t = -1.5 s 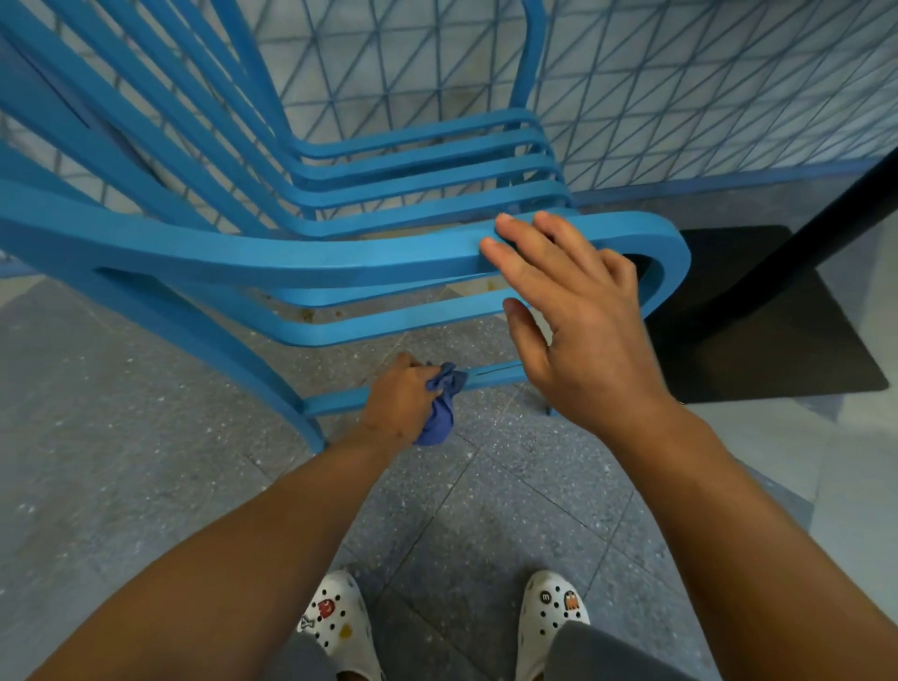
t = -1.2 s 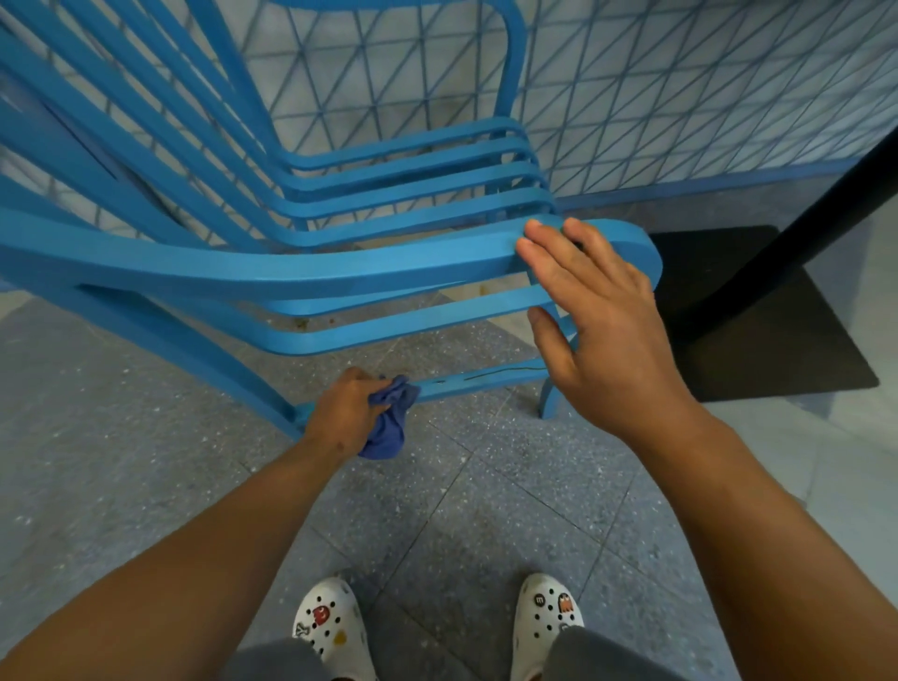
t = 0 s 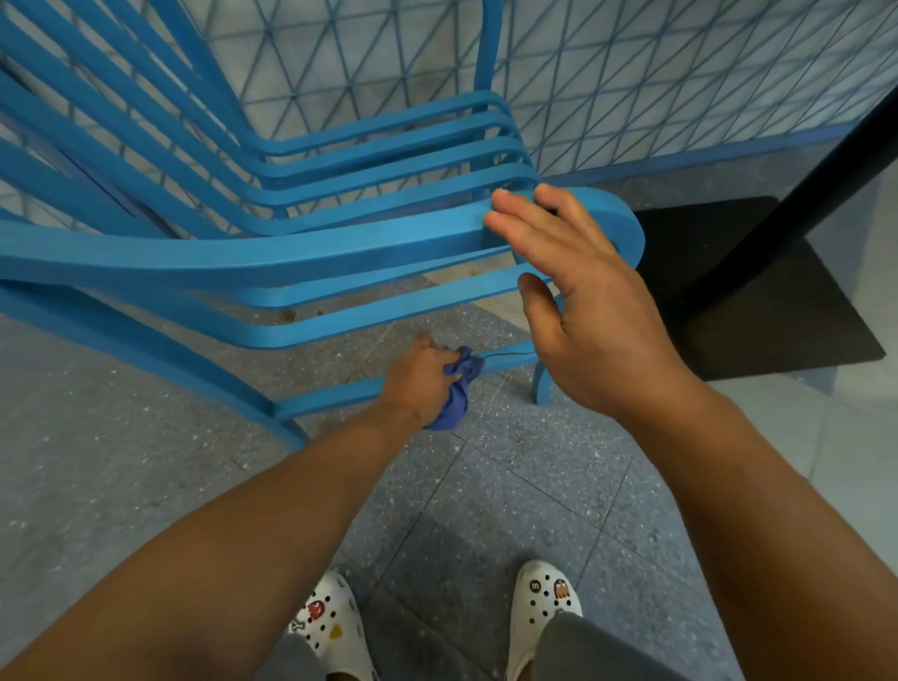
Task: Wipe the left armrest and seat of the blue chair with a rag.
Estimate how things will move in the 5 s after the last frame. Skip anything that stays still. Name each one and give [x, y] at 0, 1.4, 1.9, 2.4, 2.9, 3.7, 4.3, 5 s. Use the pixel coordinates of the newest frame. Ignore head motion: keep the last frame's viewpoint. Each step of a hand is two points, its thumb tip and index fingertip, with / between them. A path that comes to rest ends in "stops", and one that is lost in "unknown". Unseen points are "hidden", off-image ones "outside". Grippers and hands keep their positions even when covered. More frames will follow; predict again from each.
blue-purple rag: [455, 389] [465, 387] [523, 372] [524, 376] [527, 374] [508, 374] [450, 388] [542, 365]
left hand: [455, 371]/[445, 374] [462, 371]/[468, 362] [518, 340]/[504, 346] [529, 342]/[510, 354] [527, 344]/[519, 353] [511, 345]/[496, 353] [439, 378]/[440, 372] [535, 347]/[533, 351]
right hand: [532, 277]/[497, 212] [583, 266]/[560, 194] [599, 265]/[563, 195] [589, 261]/[560, 192] [583, 266]/[563, 189] [582, 263]/[565, 191] [582, 263]/[561, 191] [570, 269]/[562, 186]

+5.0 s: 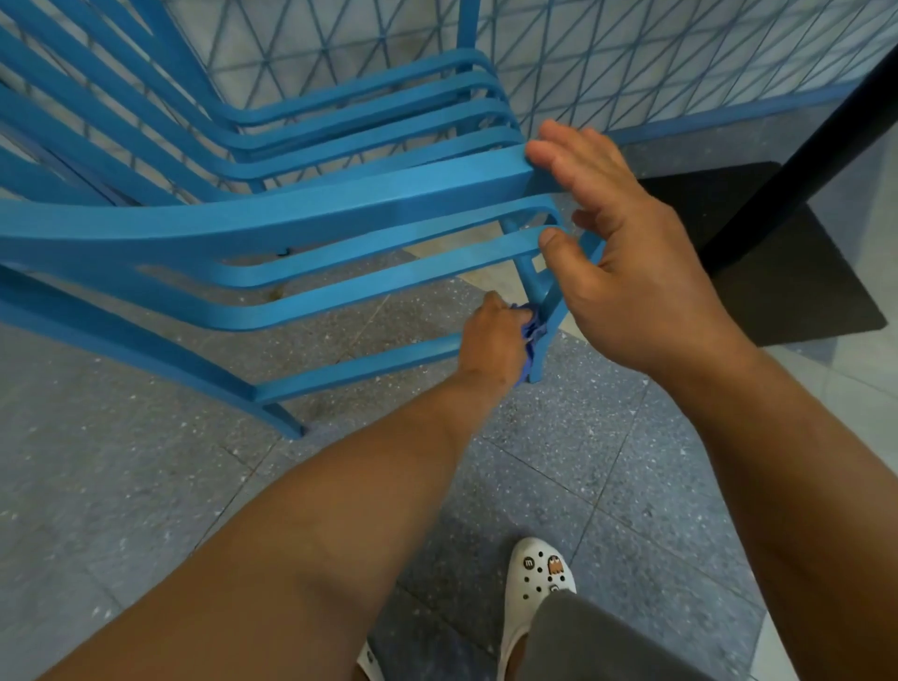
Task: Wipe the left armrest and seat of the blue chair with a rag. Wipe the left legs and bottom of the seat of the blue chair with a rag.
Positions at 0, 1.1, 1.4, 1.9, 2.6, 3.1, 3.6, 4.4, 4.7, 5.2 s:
blue-purple rag: [530, 341] [425, 384] [474, 350] [561, 191] [540, 334] [395, 573] [129, 614] [235, 610] [173, 555] [223, 426]
blue slatted armchair: [306, 190] [306, 190] [306, 190] [306, 190] [285, 202] [310, 215] [355, 172] [357, 172] [339, 150] [326, 142]
left hand: [522, 323]/[520, 327] [414, 347]/[415, 350] [451, 313]/[468, 292] [347, 212]/[390, 230] [337, 254]/[391, 267] [237, 355]/[282, 339] [98, 297]/[150, 303] [246, 320]/[217, 284] [199, 278]/[179, 247] [139, 266]/[139, 213]
right hand: [550, 233]/[540, 139] [534, 285]/[531, 227] [454, 392]/[451, 285] [567, 210]/[563, 164] [526, 259]/[551, 251] [389, 461]/[436, 464] [154, 509]/[205, 513] [246, 618]/[275, 527] [192, 533]/[208, 465] [199, 369]/[218, 362]

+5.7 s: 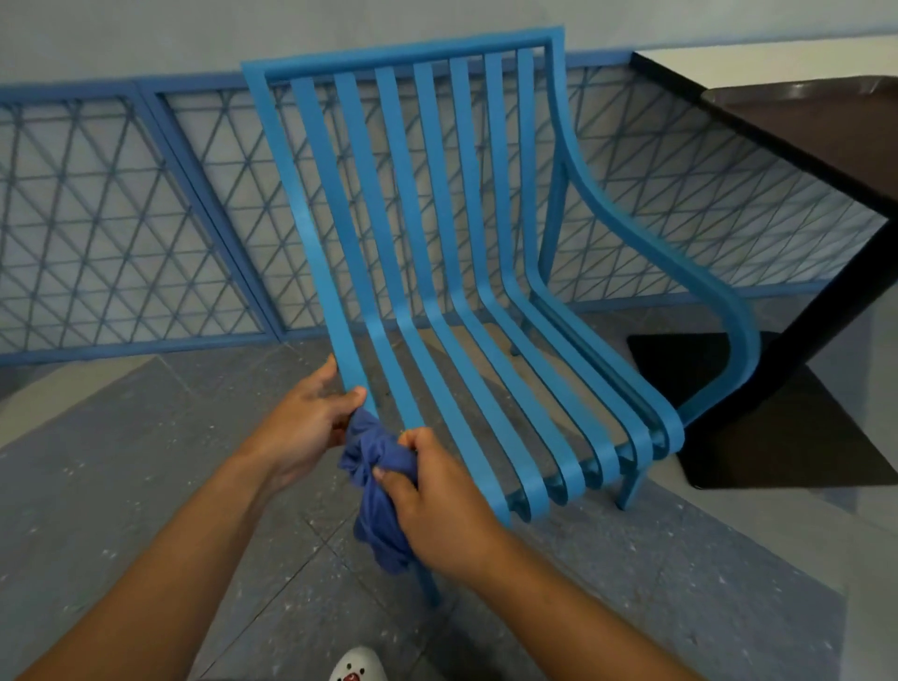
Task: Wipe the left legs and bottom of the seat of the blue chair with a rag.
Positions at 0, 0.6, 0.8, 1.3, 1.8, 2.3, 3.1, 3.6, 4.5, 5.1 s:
blue-purple rag: [376, 487] [324, 398] [343, 403] [362, 438] [337, 421] [368, 367] [336, 398] [324, 391] [328, 404] [332, 426]
blue slatted armchair: [470, 320] [457, 290] [457, 291] [457, 299] [473, 306] [478, 293] [400, 352] stops
left hand: [364, 393]/[371, 355] [332, 316]/[339, 299] [330, 317]/[343, 302] [351, 350]/[362, 326] [346, 338]/[357, 316] [324, 315]/[335, 296] [278, 391]/[305, 381] [268, 370]/[305, 383] [256, 368]/[310, 379] [249, 373]/[314, 389]
right hand: [378, 459]/[391, 464] [334, 369]/[344, 377] [348, 372]/[362, 379] [363, 417]/[376, 419] [344, 401]/[353, 402] [376, 364]/[382, 358] [328, 400]/[346, 400] [305, 343]/[308, 342] [321, 405]/[330, 403] [328, 427]/[333, 412]

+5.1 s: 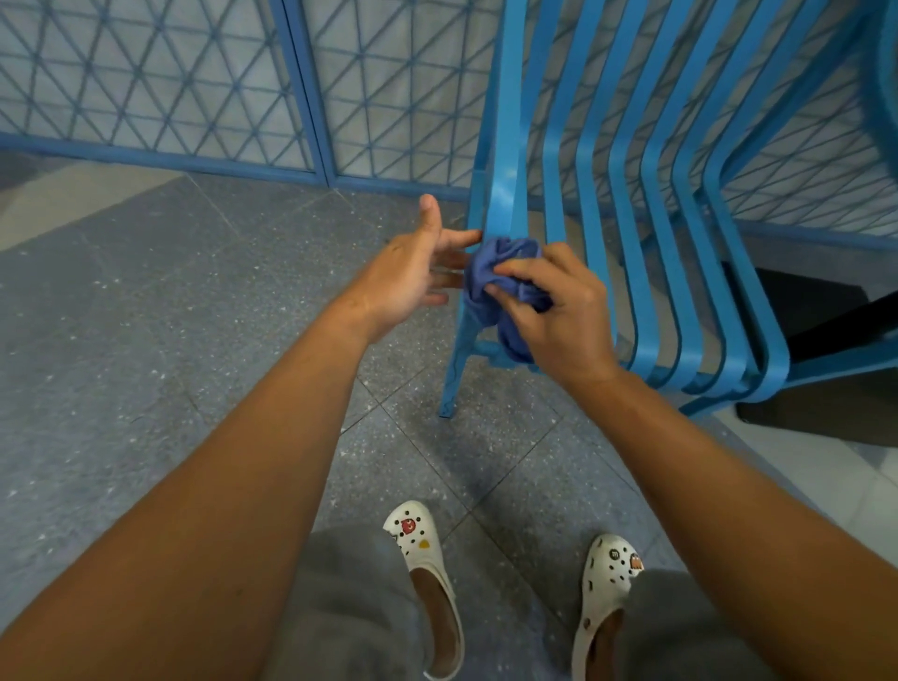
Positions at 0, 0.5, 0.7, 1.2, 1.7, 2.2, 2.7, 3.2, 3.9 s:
blue-purple rag: [502, 285] [476, 369] [456, 367] [451, 369] [443, 353] [453, 354] [435, 325] [419, 367] [449, 369]
left hand: [431, 195]/[481, 236] [458, 321]/[469, 287] [474, 354]/[482, 296] [466, 342]/[466, 330] [453, 345]/[442, 304] [457, 338]/[443, 332] [448, 307]/[437, 305] [453, 344]/[440, 351] [467, 351]/[445, 346]
right hand: [499, 285]/[505, 269] [492, 327]/[477, 325] [489, 329]/[469, 307] [468, 313]/[468, 318] [486, 289]/[484, 266] [484, 289]/[485, 270] [487, 292]/[486, 270] [490, 295]/[489, 271] [485, 297]/[481, 277]

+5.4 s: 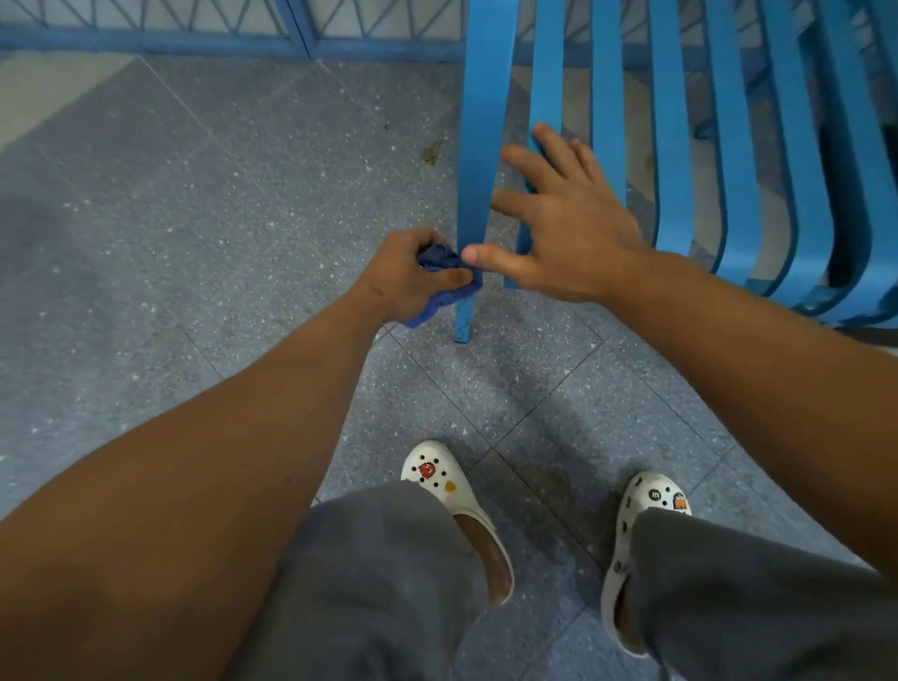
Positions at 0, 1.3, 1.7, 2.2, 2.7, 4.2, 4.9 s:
blue-purple rag: [443, 285] [446, 299] [450, 304] [447, 290] [455, 299] [443, 300] [442, 277]
left hand: [462, 278]/[442, 268] [461, 292]/[447, 283] [463, 297]/[450, 291] [462, 287]/[444, 279] [468, 302]/[453, 290] [451, 305]/[440, 293] [457, 275]/[447, 261]
right hand: [470, 248]/[486, 197] [465, 230]/[484, 189] [467, 229]/[483, 171] [503, 238]/[520, 178] [518, 258]/[537, 171] [557, 247]/[544, 169] [557, 247]/[544, 167]

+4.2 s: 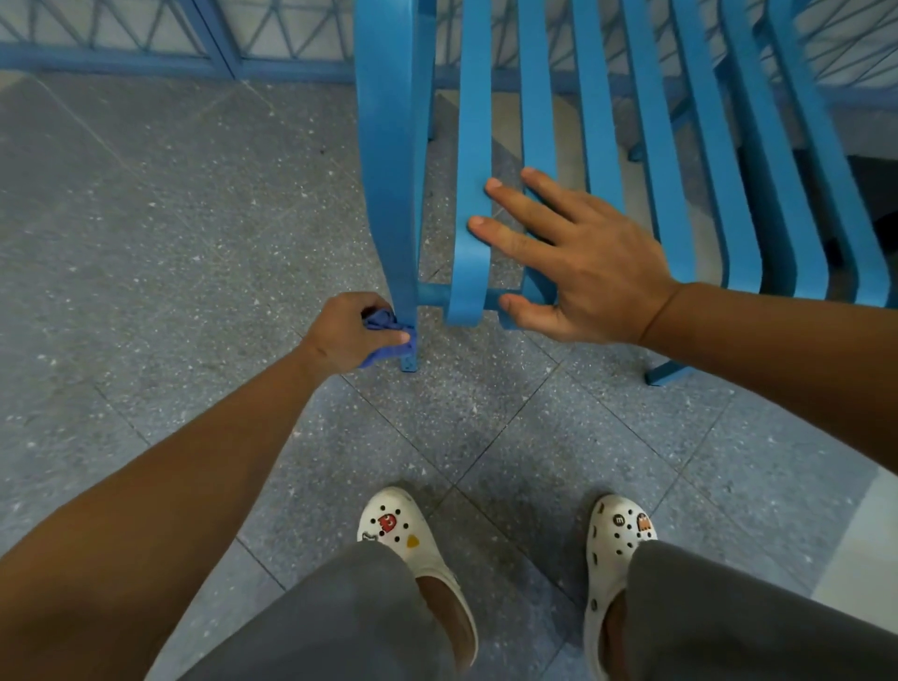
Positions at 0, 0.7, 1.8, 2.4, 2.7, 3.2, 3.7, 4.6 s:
blue-purple rag: [389, 338] [384, 319] [393, 333] [398, 344] [383, 342] [393, 348] [393, 351] [384, 384]
left hand: [398, 344]/[386, 331] [400, 316]/[389, 301] [407, 330]/[395, 324] [412, 344]/[396, 336] [397, 331]/[388, 324] [401, 347]/[387, 339] [401, 355]/[392, 346] [388, 362]/[377, 366]
right hand: [502, 289]/[482, 208] [502, 289]/[483, 205] [493, 282]/[478, 193] [495, 277]/[478, 191] stops

